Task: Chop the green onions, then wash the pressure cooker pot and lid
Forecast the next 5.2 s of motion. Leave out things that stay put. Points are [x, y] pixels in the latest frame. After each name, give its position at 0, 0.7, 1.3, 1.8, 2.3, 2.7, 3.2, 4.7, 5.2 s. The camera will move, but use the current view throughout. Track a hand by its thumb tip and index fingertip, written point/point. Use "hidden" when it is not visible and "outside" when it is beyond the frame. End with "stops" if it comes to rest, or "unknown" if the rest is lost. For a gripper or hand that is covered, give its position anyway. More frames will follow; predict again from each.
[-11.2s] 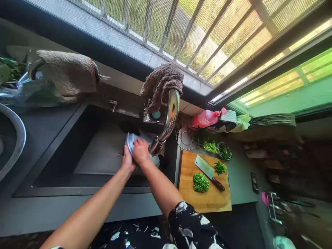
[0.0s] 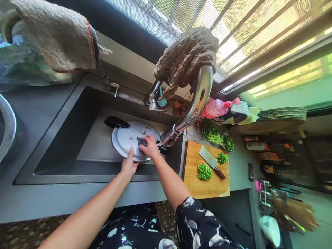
silver pressure cooker lid with black handles: [136, 140] [138, 143] [139, 144] [137, 143] [137, 144] [135, 145] [135, 144] [129, 147] [148, 138]
gray steel wool scrubber: hidden [141, 149] [144, 151] [145, 146] [146, 141] [147, 137] [143, 133] [143, 139] hidden
left hand: [133, 149]/[134, 150] [132, 149]/[133, 151] [131, 149]/[132, 151] [132, 149]/[131, 150] [134, 149]/[132, 150] [137, 151]/[134, 150] [134, 151]/[130, 150] [134, 154]/[131, 150] [151, 135]/[152, 140]

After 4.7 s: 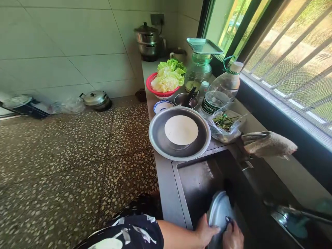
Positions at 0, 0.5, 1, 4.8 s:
silver pressure cooker lid with black handles: [220, 216] [250, 242] [255, 242] hidden
gray steel wool scrubber: [229, 221] hidden hidden [220, 217]
left hand: [222, 230]/[217, 218] outside outside unknown
right hand: [230, 221]/[228, 217] [261, 247]/[258, 240] unknown

